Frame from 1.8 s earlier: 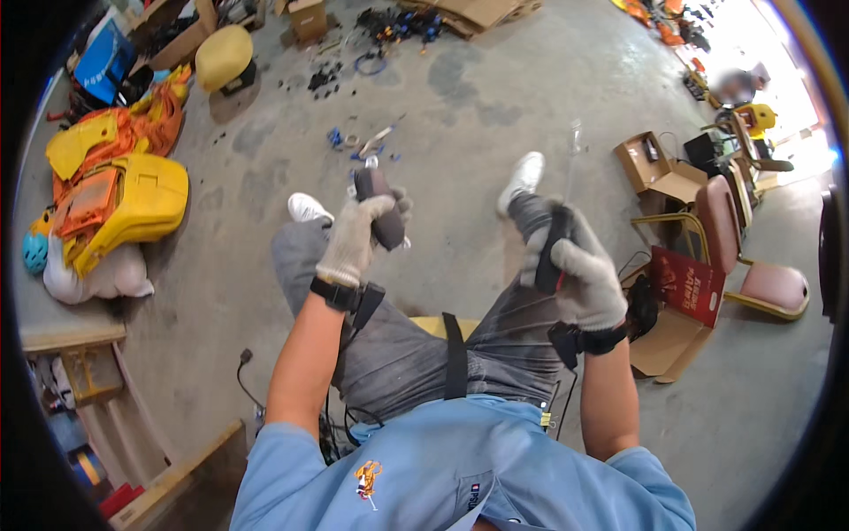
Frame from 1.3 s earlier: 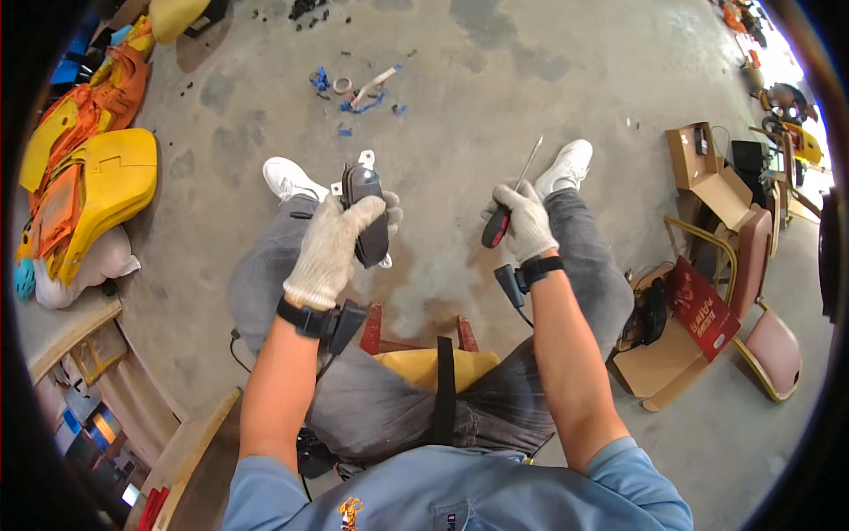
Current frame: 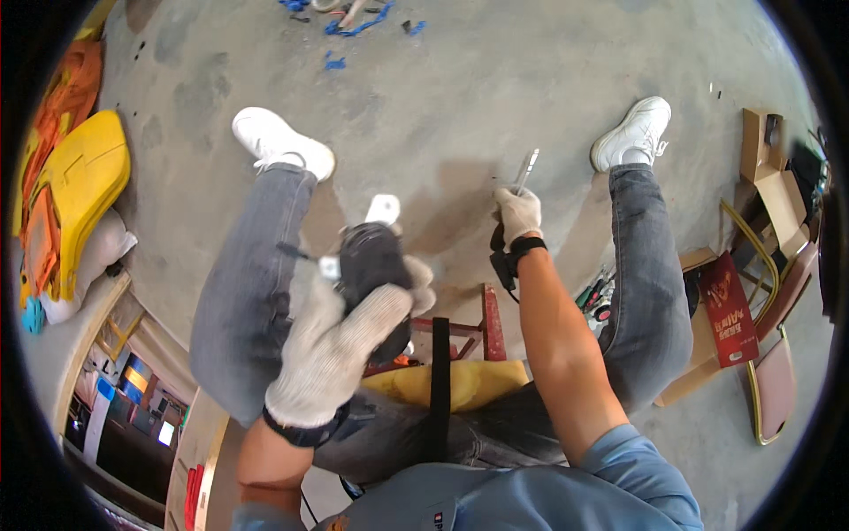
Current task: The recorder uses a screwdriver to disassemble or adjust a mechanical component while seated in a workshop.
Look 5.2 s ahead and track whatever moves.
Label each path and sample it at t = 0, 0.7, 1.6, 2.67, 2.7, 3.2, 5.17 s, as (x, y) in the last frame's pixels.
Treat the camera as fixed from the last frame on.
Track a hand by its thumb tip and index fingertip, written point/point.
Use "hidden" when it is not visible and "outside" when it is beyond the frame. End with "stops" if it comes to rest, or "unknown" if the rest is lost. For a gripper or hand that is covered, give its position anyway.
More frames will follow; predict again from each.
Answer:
screwdriver with black and red handle: (517, 189) (586, 450) (595, 462) (573, 478) (573, 477) (588, 396) (540, 394)
black component with metal bracket and cable: (373, 281) (483, 418) (510, 452) (503, 466) (503, 465) (471, 380) (443, 290)
left hand: (407, 288)/(399, 241) (483, 423)/(493, 379) (493, 461)/(513, 435) (508, 474)/(511, 447) (509, 474)/(510, 446) (492, 408)/(504, 348) (458, 328)/(469, 249)
right hand: (497, 191)/(495, 195) (521, 441)/(524, 436) (532, 462)/(545, 448) (534, 485)/(535, 460) (534, 484)/(535, 459) (565, 409)/(590, 352) (543, 422)/(563, 398)

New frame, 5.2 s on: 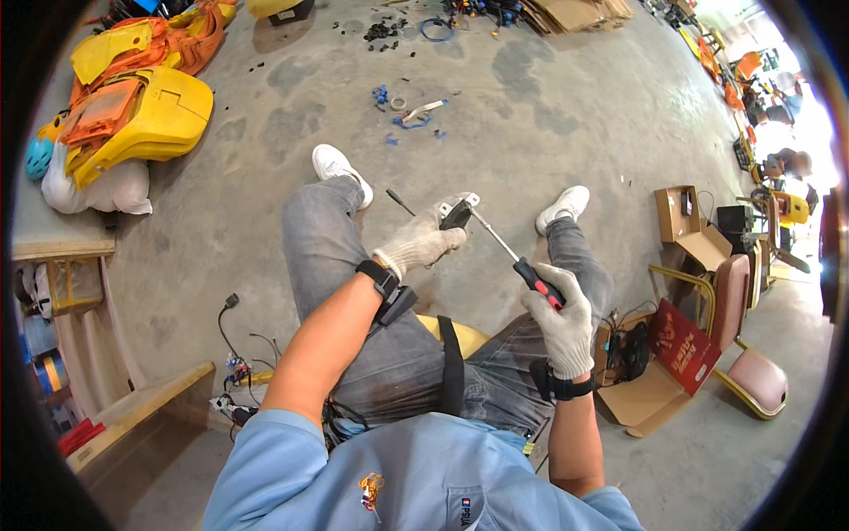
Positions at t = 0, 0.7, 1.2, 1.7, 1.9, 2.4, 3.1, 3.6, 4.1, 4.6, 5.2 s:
left hand: (462, 238)/(468, 201) (464, 239)/(471, 201) (464, 237)/(468, 199) (455, 240)/(460, 194) stops
right hand: (529, 298)/(537, 272) (530, 298)/(538, 272) (531, 303)/(543, 271) (552, 284)/(567, 263) (555, 280)/(565, 265) (552, 280)/(564, 263) (554, 274)/(559, 263) (554, 275)/(569, 258) (556, 274)/(557, 262) (552, 276)/(564, 259) (562, 269)/(560, 261)

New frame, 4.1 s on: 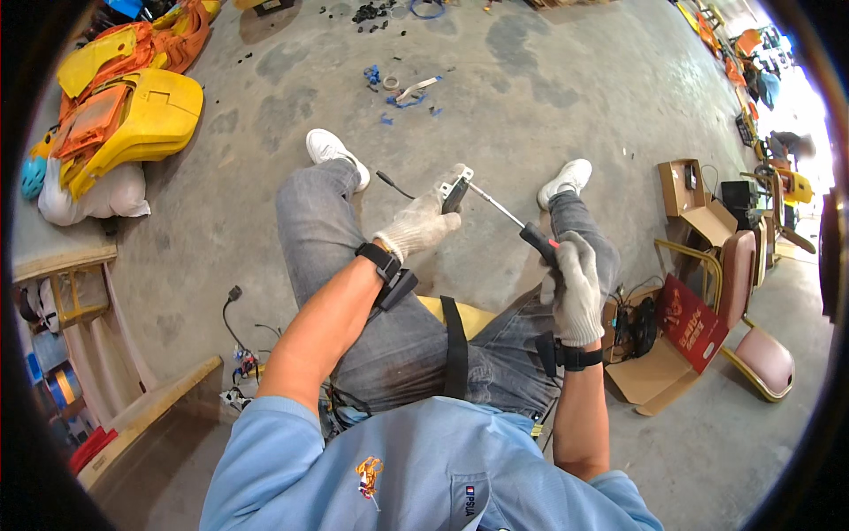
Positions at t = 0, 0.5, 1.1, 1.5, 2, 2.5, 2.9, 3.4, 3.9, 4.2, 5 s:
screwdriver with black and red handle: (527, 231) (527, 230) (528, 231) (526, 231) (526, 233) (527, 230) (527, 231) (541, 229) (555, 215) (521, 194) (527, 188)
black component with metal bracket and cable: (454, 196) (454, 195) (456, 195) (454, 196) (456, 197) (457, 196) (457, 196) (451, 193) (457, 212) (456, 222) (471, 215)
left hand: (454, 220)/(455, 167) (456, 220)/(457, 168) (457, 221)/(459, 167) (455, 222)/(457, 171) (457, 221)/(459, 168) (458, 221)/(460, 169) (457, 220)/(460, 170) (457, 216)/(442, 190) (473, 192)/(473, 205) (454, 169)/(471, 212) (472, 214)/(474, 187)
right hand: (561, 250)/(562, 238) (556, 253)/(568, 235) (567, 245)/(565, 237) (567, 244)/(565, 236) (563, 245)/(556, 240) (569, 242)/(561, 238) (561, 243)/(553, 241) (576, 245)/(563, 242) (523, 228)/(525, 215) (493, 196)/(494, 189) (501, 199)/(496, 191)

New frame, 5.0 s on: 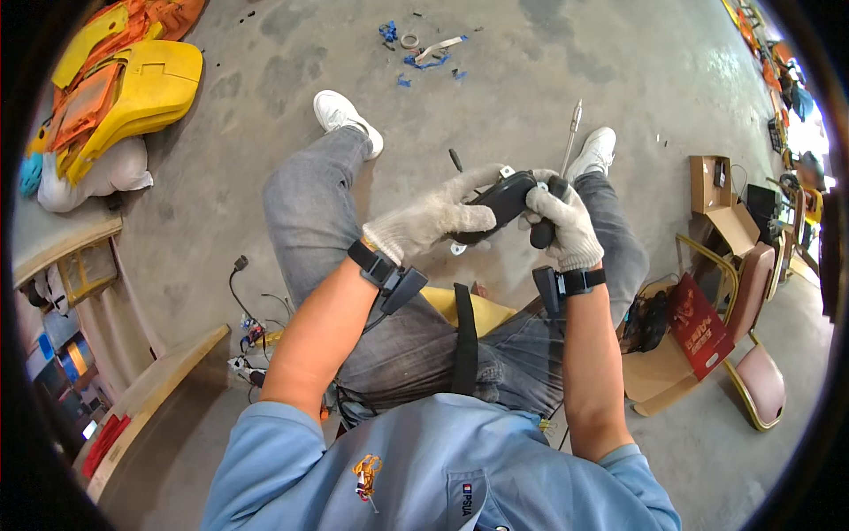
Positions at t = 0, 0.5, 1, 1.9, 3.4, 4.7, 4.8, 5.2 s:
screwdriver with black and red handle: (558, 182) (548, 154) (508, 197) (512, 184) (531, 189) (616, 274) (619, 290) (621, 283)
black component with metal bracket and cable: (494, 207) (445, 177) (450, 192) (445, 191) (491, 200) (551, 289) (556, 300) (552, 299)
left hand: (496, 213)/(499, 174) (453, 176)/(456, 165) (462, 193)/(452, 194) (455, 197)/(446, 190) (488, 220)/(498, 187) (544, 345)/(571, 256) (547, 356)/(570, 267) (538, 361)/(572, 264)
right hand: (529, 192)/(524, 180) (539, 147)/(528, 154) (500, 195)/(502, 198) (500, 186)/(503, 190) (510, 200)/(517, 192) (577, 292)/(581, 240) (579, 309)/(584, 256) (569, 302)/(576, 246)

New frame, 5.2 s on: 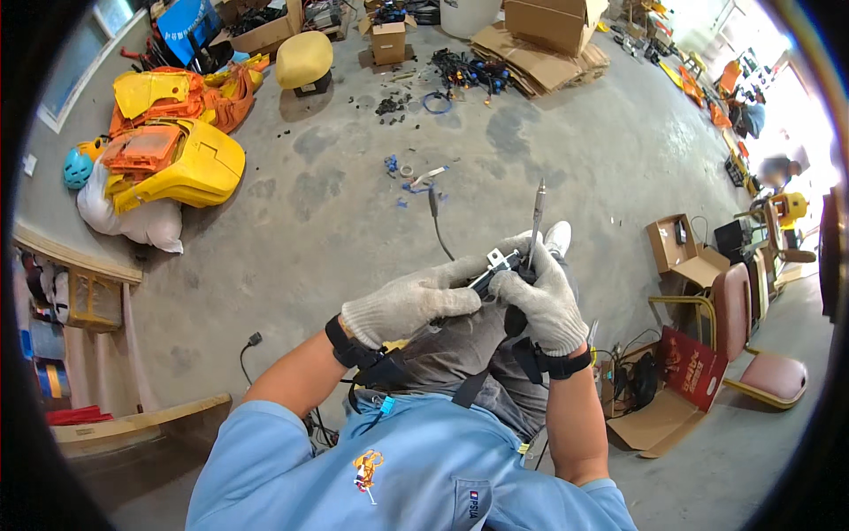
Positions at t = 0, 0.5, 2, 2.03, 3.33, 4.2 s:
screwdriver with black and red handle: (529, 263) (455, 236) (589, 251) (592, 260) (551, 313) (553, 311)
black component with metal bracket and cable: (487, 277) (421, 248) (453, 251) (454, 251) (480, 249) (486, 243)
left hand: (480, 302)/(499, 263) (415, 270)/(433, 241) (456, 253)/(455, 238) (457, 255)/(456, 240) (482, 258)/(481, 238) (484, 260)/(484, 235)
right hand: (496, 275)/(498, 251) (421, 241)/(433, 211) (586, 281)/(590, 247) (586, 299)/(595, 257) (565, 353)/(571, 317) (572, 349)/(572, 319)

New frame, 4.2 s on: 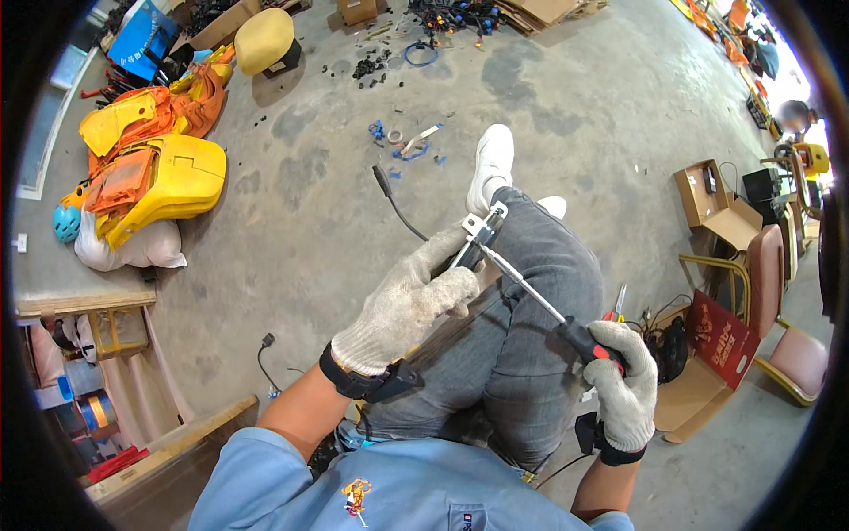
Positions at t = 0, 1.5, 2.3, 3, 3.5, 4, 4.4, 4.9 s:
left hand: (469, 278)/(473, 232) (479, 280)/(475, 226) (486, 281)/(473, 226) (483, 287)/(471, 230) stops
right hand: (588, 376)/(591, 336) (617, 356)/(636, 316) (608, 357)/(631, 317) (607, 359)/(633, 315) (615, 359)/(637, 318) (603, 363)/(626, 319) (609, 362)/(636, 316) (607, 364)/(637, 313)

